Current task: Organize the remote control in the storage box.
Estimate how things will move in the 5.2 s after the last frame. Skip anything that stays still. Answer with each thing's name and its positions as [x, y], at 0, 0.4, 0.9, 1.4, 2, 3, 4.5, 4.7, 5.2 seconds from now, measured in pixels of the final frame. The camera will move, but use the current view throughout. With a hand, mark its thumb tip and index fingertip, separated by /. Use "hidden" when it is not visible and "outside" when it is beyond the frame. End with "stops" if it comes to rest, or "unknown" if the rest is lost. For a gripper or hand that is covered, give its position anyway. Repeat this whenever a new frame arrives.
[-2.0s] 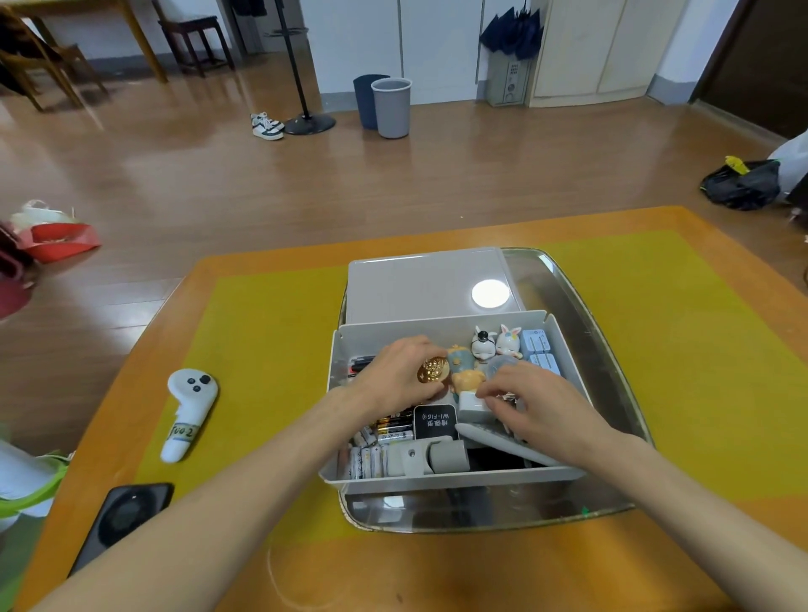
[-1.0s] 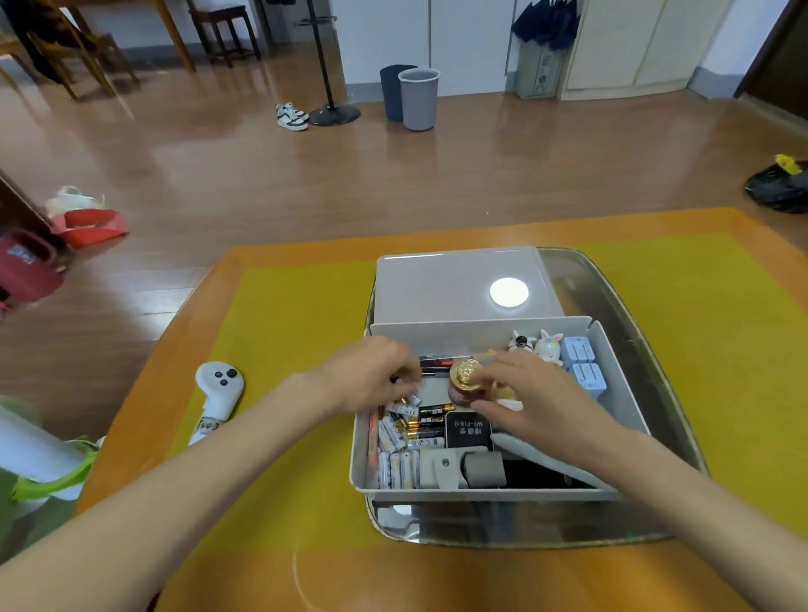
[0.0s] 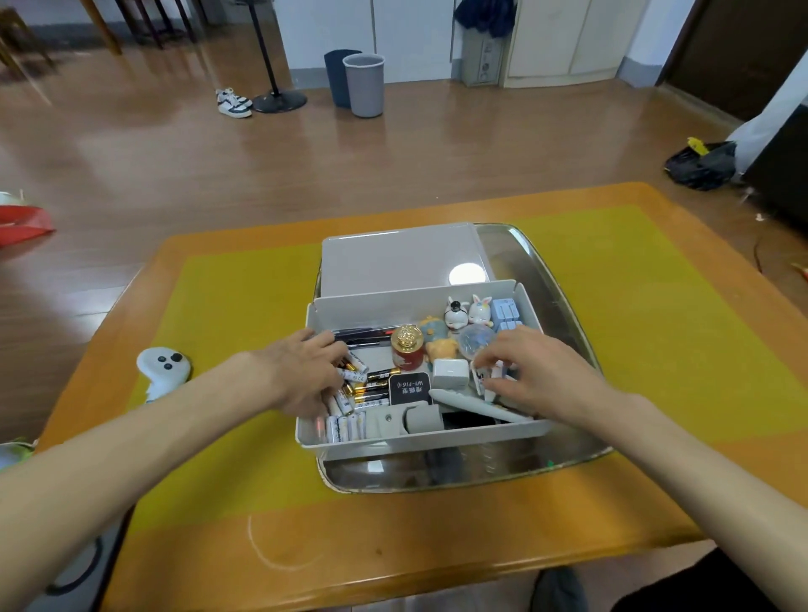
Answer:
white mini fan: [404, 420] [404, 420] [404, 420] [404, 422] [442, 379] [372, 350] [396, 390] stops
white remote control: [480, 406] [480, 406] [460, 399] [472, 397] [472, 397] [472, 397] [383, 342] [368, 331] [360, 314]
small blue stapler: [487, 379] [483, 379] hidden hidden hidden [483, 378] [493, 340] [466, 343] [454, 329]
pink pen: [321, 427] [328, 370] [378, 334] [373, 341] stops
left hand: [330, 411]/[324, 399] [343, 348]/[335, 353] [368, 332]/[365, 334] [356, 384]/[355, 373] [372, 391]/[383, 378] [361, 369]/[356, 346] [357, 346]/[359, 343] [342, 331]/[342, 331] [352, 322]/[346, 322]
right hand: [483, 379]/[475, 371] [479, 377]/[500, 383] [462, 409]/[467, 396] [419, 398]/[410, 381] [446, 381]/[432, 357] [449, 354]/[460, 340] [495, 342]/[486, 329] [475, 348]/[463, 333] [460, 335]/[450, 321]

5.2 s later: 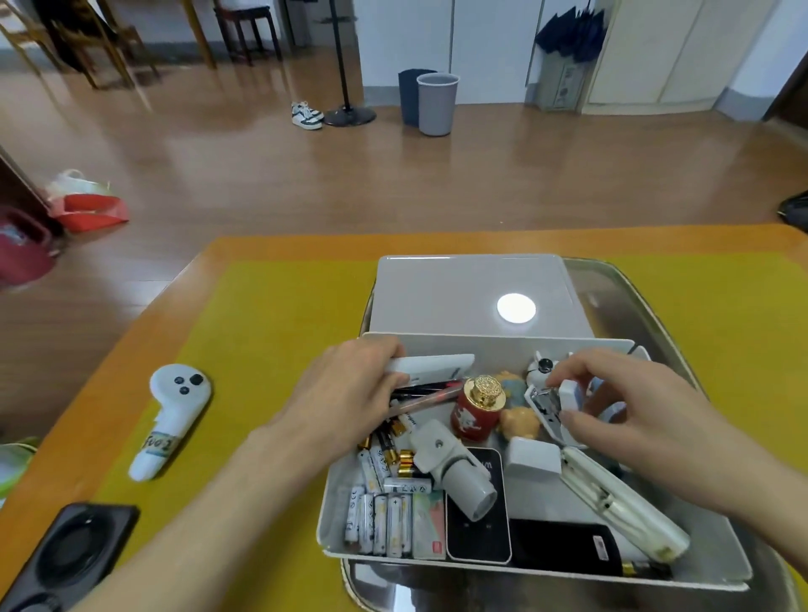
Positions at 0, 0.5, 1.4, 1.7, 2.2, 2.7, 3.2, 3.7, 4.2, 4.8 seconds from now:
white mini fan: [453, 468] [453, 468] [453, 468] [458, 471] [454, 478] [451, 485] [416, 458] [400, 454] [442, 471] [442, 471]
white remote control: [423, 368] [443, 342] [544, 428] [596, 379] [594, 389] [585, 390] stops
cream remote control: [624, 503] [624, 503] [624, 503] [624, 503] [624, 503] [613, 494] [606, 491] [447, 497] [472, 520] [412, 511]
black and silver remote: [564, 548] [564, 548] [564, 548] [564, 548] [564, 548] [564, 548] [564, 548] [564, 548] [563, 542] [545, 435]
small blue stapler: [555, 410] [568, 423] [544, 394] stops
left hand: [409, 373]/[401, 372] [421, 358]/[417, 350] [523, 422]/[527, 408] [482, 460]/[516, 400] [456, 509]/[488, 467] [464, 518]/[475, 468] [426, 482]/[421, 435] [411, 453]/[416, 416] [466, 513]/[518, 480] [382, 500]/[441, 495]
right hand: [564, 421]/[551, 397] [571, 438]/[560, 406] [568, 444]/[532, 408] [636, 400]/[626, 368] [599, 422]/[612, 379] [596, 500]/[631, 480] [601, 492]/[601, 458] [463, 471]/[484, 481] [578, 558]/[581, 527] [540, 432]/[559, 439]

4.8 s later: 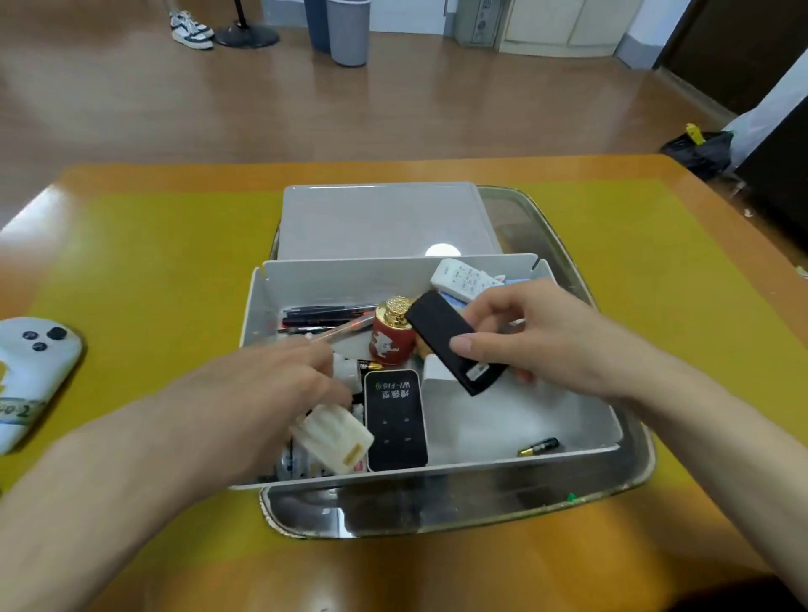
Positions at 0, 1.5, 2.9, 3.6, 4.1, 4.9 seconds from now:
white mini fan: [345, 372] [345, 372] [320, 390] hidden hidden hidden
white remote control: [472, 284] [472, 284] [472, 284] [504, 270] [505, 420] [498, 443]
black and silver remote: [456, 342] [404, 430] stops
white charger block: [438, 371] [465, 377] [511, 385] stops
black and gold battery: [539, 447] hidden [364, 377] hidden hidden hidden
left hand: [296, 428]/[358, 414] [463, 385]/[471, 355] [331, 374]/[326, 357] [397, 346]/[393, 319] [412, 365]/[405, 354] [411, 395]/[405, 369]
right hand: [451, 339]/[469, 344] [533, 432]/[540, 434] [351, 392]/[370, 386] [501, 311]/[508, 274] [518, 449]/[497, 404] [493, 423]/[507, 414]

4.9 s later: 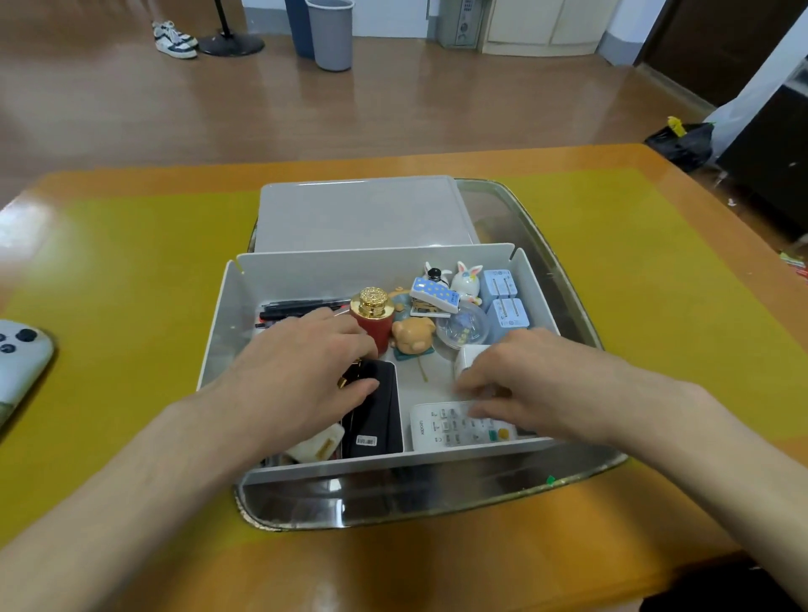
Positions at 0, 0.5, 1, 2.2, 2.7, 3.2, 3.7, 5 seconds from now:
red jar with gold lid: [371, 318] [371, 318] [371, 318] [349, 274] [376, 313] [370, 329] stops
cream remote control: [316, 443] [316, 443] [316, 443] [316, 443] [316, 443] [316, 443] [316, 443] [308, 344]
black and silver remote: [371, 411] [371, 411] [371, 411] [371, 411] [371, 411] [371, 411] [371, 411] [469, 354]
small blue stapler: [433, 298] [433, 298] [440, 279] [430, 368] [432, 368] [434, 369] [429, 366] [432, 362]
left hand: [383, 382]/[379, 356] [407, 407]/[381, 364] [406, 408]/[390, 361] [360, 288]/[359, 234] [385, 338]/[388, 298] [377, 354]/[381, 312] [352, 352]/[368, 279] [303, 364]/[305, 339]
right hand: [466, 406]/[480, 397] [442, 338]/[441, 333] [434, 292]/[439, 275] [423, 369]/[423, 350] [424, 370]/[424, 349] [420, 371]/[421, 347] [414, 373]/[416, 349] [476, 333]/[455, 357]

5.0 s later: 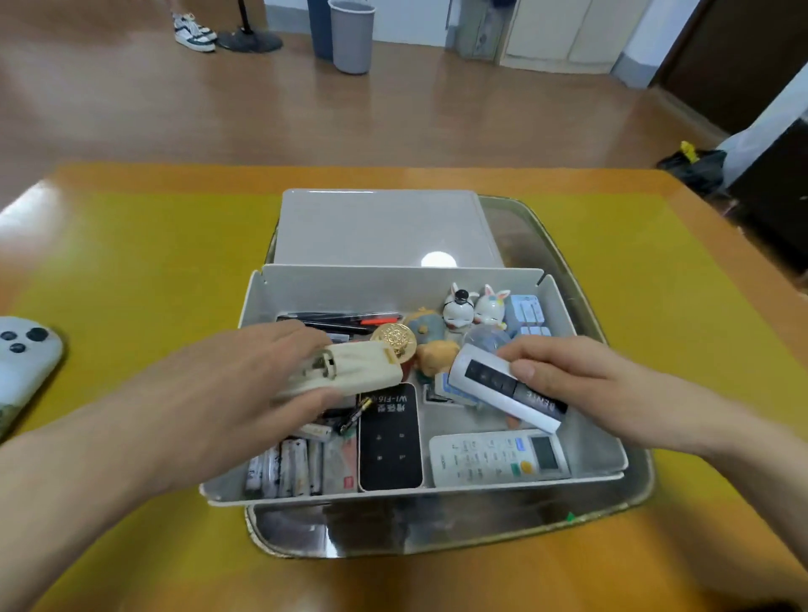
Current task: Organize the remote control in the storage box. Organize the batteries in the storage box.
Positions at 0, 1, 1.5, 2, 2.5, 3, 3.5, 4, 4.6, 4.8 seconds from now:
white mini fan: [339, 398] [339, 398] [339, 398] [339, 398] [339, 398] [339, 398] [333, 403] [328, 406] [315, 396] [314, 395]
cream remote control: [343, 370] [451, 391] [437, 395] [466, 399] [523, 452] [527, 459] [492, 454] stops
black and silver remote: [508, 389] [547, 448] [529, 444] [618, 389] [592, 388] [580, 432] [558, 458] [544, 473] stops
black and gold battery: [355, 415] [355, 415] [355, 415] [355, 415] [355, 415] [355, 415] [355, 415] [355, 415] [381, 439] [370, 445]
left hand: [341, 394]/[334, 360] [448, 410]/[442, 374] [424, 343]/[418, 390] [452, 359]/[451, 395] [518, 464]/[523, 422] [497, 470]/[502, 429] [421, 434]/[428, 405] [342, 404]/[341, 368] [330, 407]/[333, 367] [333, 408]/[343, 351]
right hand: [511, 364]/[487, 388] [509, 426]/[489, 368] [509, 468]/[509, 419] [623, 418]/[598, 367] [578, 415]/[559, 375] [570, 458]/[544, 411] [542, 475]/[516, 427] [424, 422]/[421, 395] [377, 460]/[379, 424] [367, 441]/[370, 411]

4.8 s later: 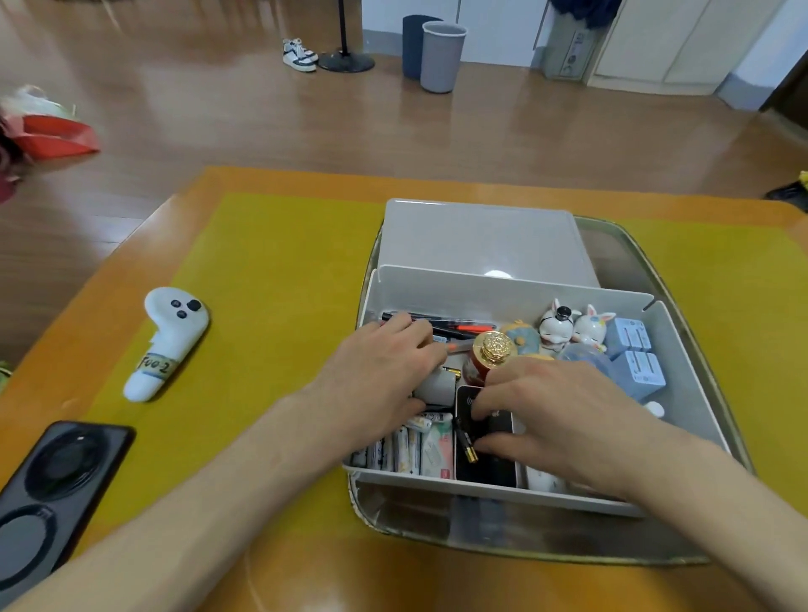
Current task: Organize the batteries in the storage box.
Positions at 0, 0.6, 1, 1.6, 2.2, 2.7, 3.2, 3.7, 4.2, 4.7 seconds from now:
white mini fan: [432, 386] [420, 374] [575, 298] [626, 387] [529, 441] stops
pink pen: [457, 347] [457, 347] [457, 347] [457, 347] hidden hidden hidden [445, 351] [448, 329] [451, 320]
black and gold battery: [466, 443] [446, 453] stops
white battery: hidden hidden hidden hidden [456, 378] [459, 405] [485, 436] stops
left hand: [432, 403]/[445, 351] [396, 396]/[403, 357] [422, 427]/[437, 396] [436, 418]/[440, 407] [453, 384]/[462, 376] [472, 399]/[465, 389] [464, 363]/[458, 366] [430, 351]/[420, 348] [426, 317]/[428, 312] [411, 325]/[421, 322]
right hand: [468, 438]/[468, 411] [441, 381]/[433, 355] [644, 234]/[594, 269] [616, 308]/[607, 332] [493, 396]/[504, 394] [503, 400]/[508, 387] [495, 355]/[495, 309] [481, 354]/[473, 325] [484, 363]/[474, 324] [474, 365]/[470, 324]

